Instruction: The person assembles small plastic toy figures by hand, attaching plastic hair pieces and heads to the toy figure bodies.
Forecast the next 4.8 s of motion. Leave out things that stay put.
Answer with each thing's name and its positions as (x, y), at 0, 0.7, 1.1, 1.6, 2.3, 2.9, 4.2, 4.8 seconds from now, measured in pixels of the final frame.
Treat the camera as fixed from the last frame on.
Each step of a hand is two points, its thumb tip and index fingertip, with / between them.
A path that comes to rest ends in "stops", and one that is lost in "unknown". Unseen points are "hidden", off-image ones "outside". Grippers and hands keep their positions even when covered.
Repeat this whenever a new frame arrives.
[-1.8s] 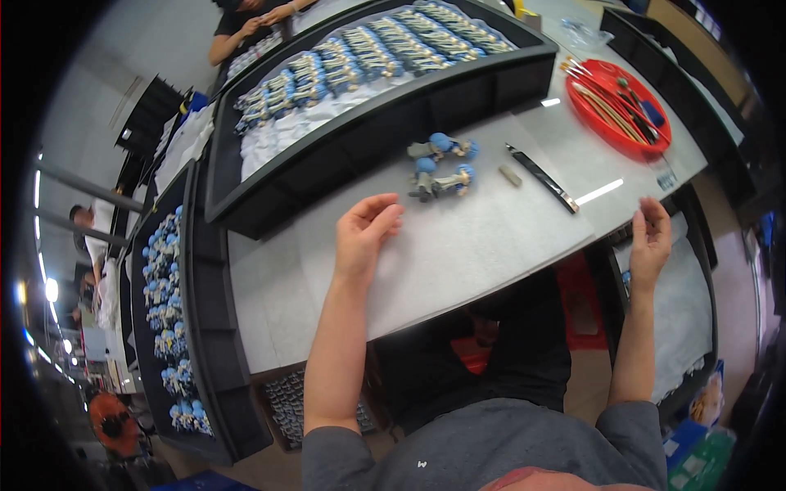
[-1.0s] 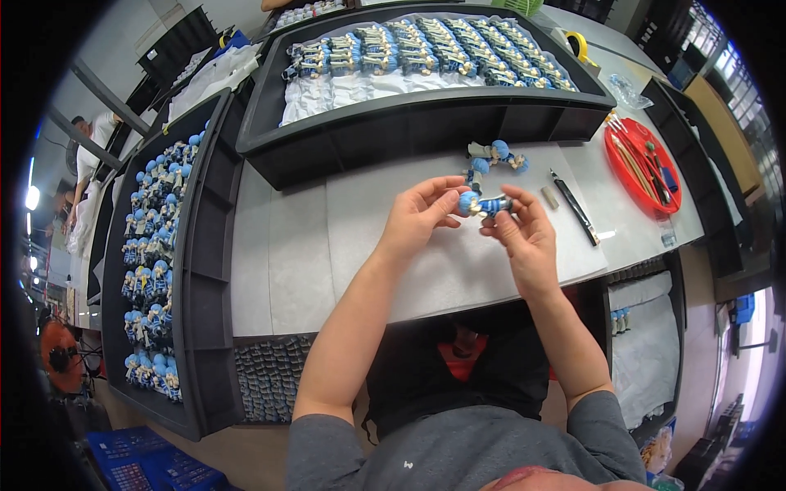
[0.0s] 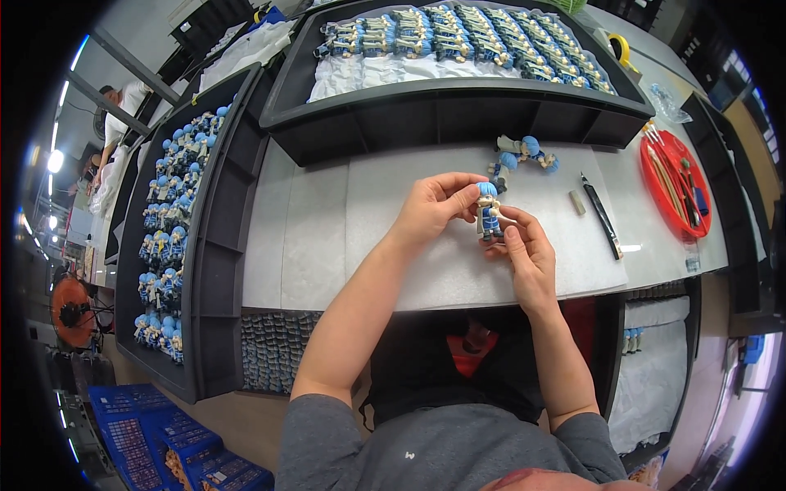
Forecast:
blue-haired toy figure: (489, 211) (485, 216) (493, 212) (493, 213) (493, 218) (533, 225) hidden hidden
blue-haired toy figure: (504, 169) (504, 169) (504, 169) (504, 169) (504, 169) (504, 169) (504, 169) (492, 180)
left hand: (476, 191)/(488, 183) (481, 197)/(491, 185) (486, 212)/(496, 176) (487, 219)/(489, 177) (487, 231)/(494, 183) (443, 189)/(453, 164) (466, 186)/(467, 177) (468, 180)/(472, 174)
right hand: (510, 227)/(499, 209) (500, 237)/(506, 210) (495, 239)/(513, 204) (494, 244)/(512, 205) (491, 244)/(509, 207) (539, 238)/(547, 212) (673, 282)/(687, 274) (496, 201)/(498, 186)

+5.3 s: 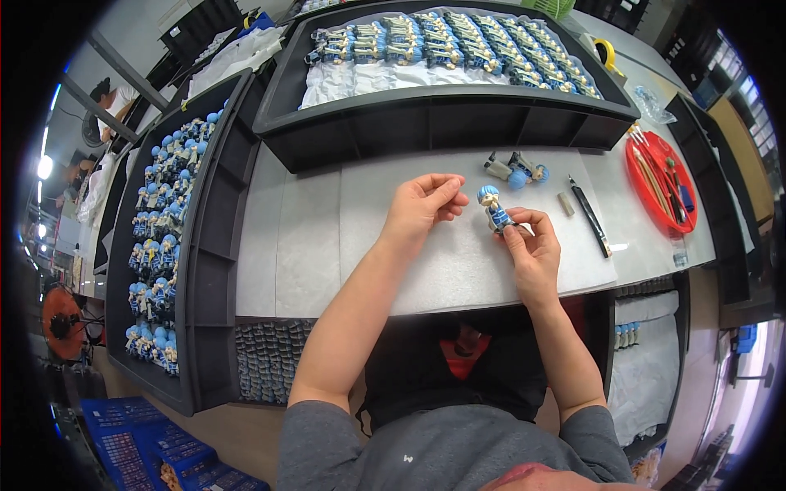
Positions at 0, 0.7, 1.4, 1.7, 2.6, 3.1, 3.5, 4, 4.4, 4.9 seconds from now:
blue-haired toy figure: (495, 210) (486, 214) (482, 217) (482, 213) (491, 217) (490, 221) (488, 219) (489, 222) stops
left hand: (452, 177)/(462, 183) (471, 197)/(477, 187) (470, 198)/(476, 195) (472, 205)/(478, 188) (476, 221)/(484, 194) (478, 222)/(485, 203) (477, 219)/(482, 198) (482, 227)/(485, 208) (483, 233)/(480, 215) (495, 243)/(484, 223)
right hand: (506, 228)/(512, 217) (499, 232)/(502, 210) (493, 239)/(504, 209) (489, 239)/(503, 208) (489, 243)/(504, 209) (489, 240)/(505, 209) (486, 246)/(503, 210) (493, 239)/(504, 208) (504, 242)/(509, 209) (558, 207)/(561, 197)

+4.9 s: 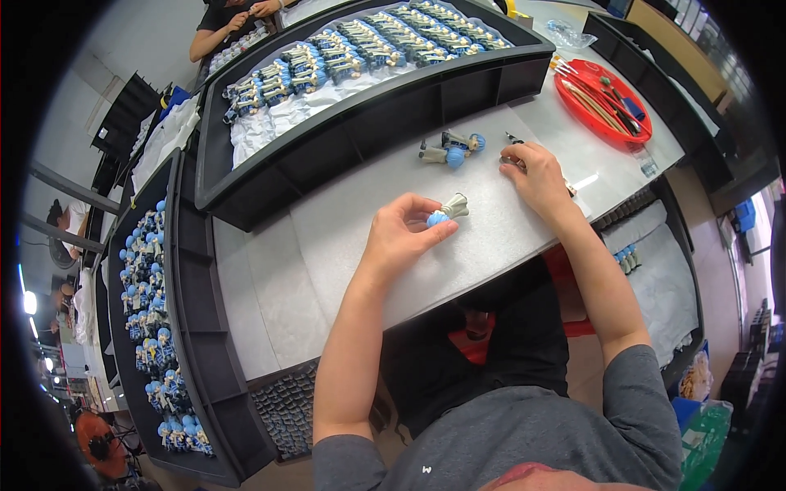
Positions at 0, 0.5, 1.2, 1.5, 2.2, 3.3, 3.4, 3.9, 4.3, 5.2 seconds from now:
blue-haired toy figure: (448, 211) (450, 214) (446, 218) (455, 220) (456, 222) (455, 222) (456, 224) (649, 178) (655, 244) (634, 252)
small red and grey eraser block: (508, 162) (486, 171) (455, 198) (497, 182) stops
left hand: (455, 226)/(438, 210) (460, 235)/(442, 219) (460, 234)/(440, 219) (457, 239)/(449, 218) (452, 245)/(449, 219) (454, 246)/(445, 228) (453, 247)/(445, 228) (430, 227)/(428, 211) (423, 222)/(421, 211) (444, 216)/(440, 209)
right hand: (508, 166)/(507, 156) (492, 173)/(488, 163) (465, 198)/(456, 182) (506, 166)/(502, 143) (491, 201)/(493, 182) (492, 190)/(489, 175) (490, 190)/(488, 175) (625, 190)/(631, 176) (648, 248)/(653, 247) (651, 199)/(664, 191)

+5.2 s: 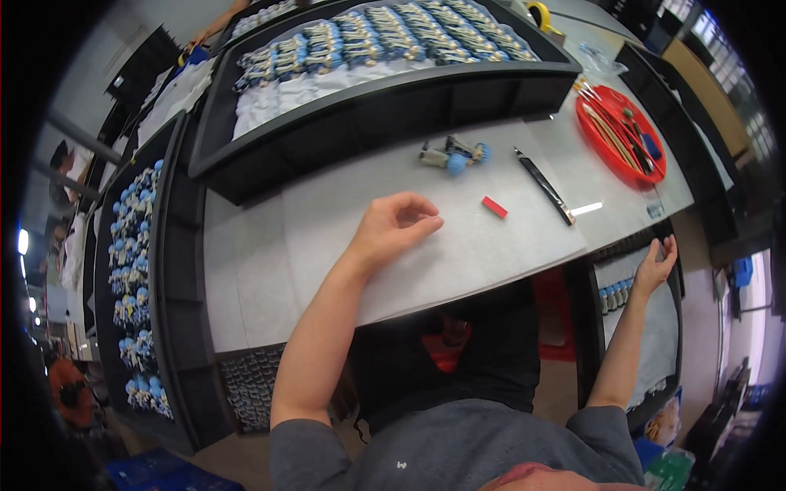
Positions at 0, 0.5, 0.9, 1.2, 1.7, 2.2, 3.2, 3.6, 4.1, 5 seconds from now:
blue-haired toy figure: (443, 160) (440, 156) (434, 197) (431, 193) (434, 197) stops
small red and grey eraser block: (494, 207) (494, 207) (494, 207) (494, 207) (494, 207) (476, 187) (437, 193) (448, 183) (438, 190) (442, 184)
left hand: (439, 221)/(436, 214) (443, 219)/(441, 214) (445, 207)/(432, 177) (442, 209)/(429, 183) (452, 216)/(427, 183) (453, 221)/(430, 188) (453, 219)/(430, 192) unknown
right hand: (654, 242)/(669, 237) (450, 166)/(434, 136) (434, 178)/(437, 160) (496, 194)/(496, 180) (507, 206)/(511, 183) (483, 194)/(481, 180) (447, 186)/(461, 175) (451, 185)/(468, 175) (445, 188)/(462, 181) (453, 183)/(463, 176)

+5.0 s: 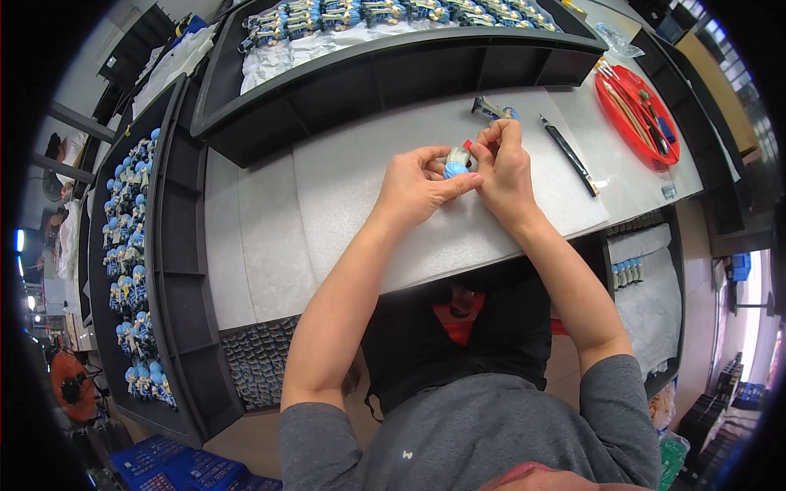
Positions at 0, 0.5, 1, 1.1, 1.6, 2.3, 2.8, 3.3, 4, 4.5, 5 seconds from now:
blue-haired toy figure: (457, 163) (457, 166) (456, 167) (456, 168) (458, 169) (458, 168) (470, 162) (467, 151) (456, 152) (466, 162) (470, 160)
small red and grey eraser block: (468, 145) (460, 151) (470, 143) (461, 151) (474, 144) (468, 145) (478, 144) stops
left hand: (481, 181)/(448, 153) (480, 181)/(450, 154) (479, 182)/(452, 156) (479, 183)/(454, 157) (479, 183)/(452, 158) (476, 184)/(451, 159) (477, 185)/(454, 149) (459, 178)/(453, 144) (432, 145)/(440, 126) (438, 156)/(442, 137) (443, 162)/(444, 126)
right hand: (476, 146)/(487, 139) (472, 148)/(486, 142) (479, 146)/(495, 139) (475, 148)/(489, 141) (475, 149)/(490, 143) (474, 149)/(487, 144) (486, 144)/(497, 138) (483, 154)/(470, 151) (457, 192)/(468, 150) (471, 193)/(476, 149) (490, 186)/(482, 149)

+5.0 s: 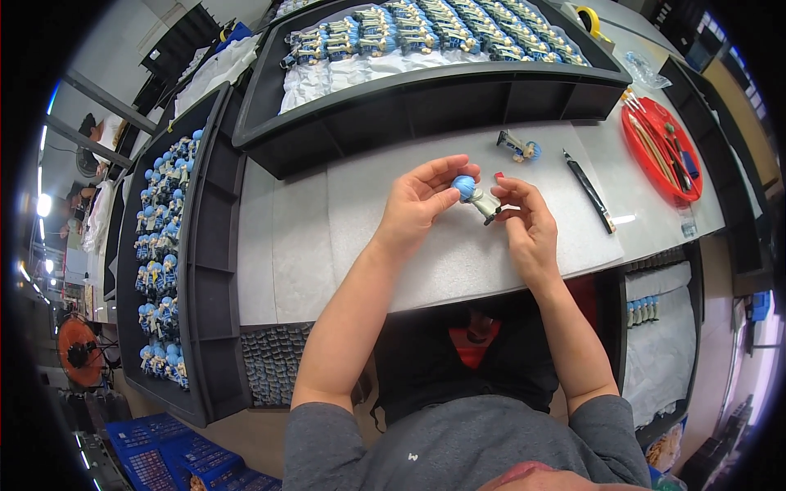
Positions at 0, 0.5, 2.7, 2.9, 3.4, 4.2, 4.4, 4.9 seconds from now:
blue-haired toy figure: (476, 198) (483, 198) hidden hidden (660, 306) stops
blue-haired toy figure: (518, 146) (518, 146) (515, 146) (510, 140) (478, 189) (470, 197) stops
left hand: (462, 193)/(466, 159) (464, 204)/(476, 162) (464, 191)/(466, 172) (464, 191)/(467, 174) (454, 169)/(468, 161) (454, 175)/(465, 175) stops
right hand: (507, 218)/(501, 181) (490, 209)/(497, 183) (517, 153)/(511, 130) (512, 152)/(507, 128) (479, 207)/(481, 186) (470, 226)/(483, 190) stops

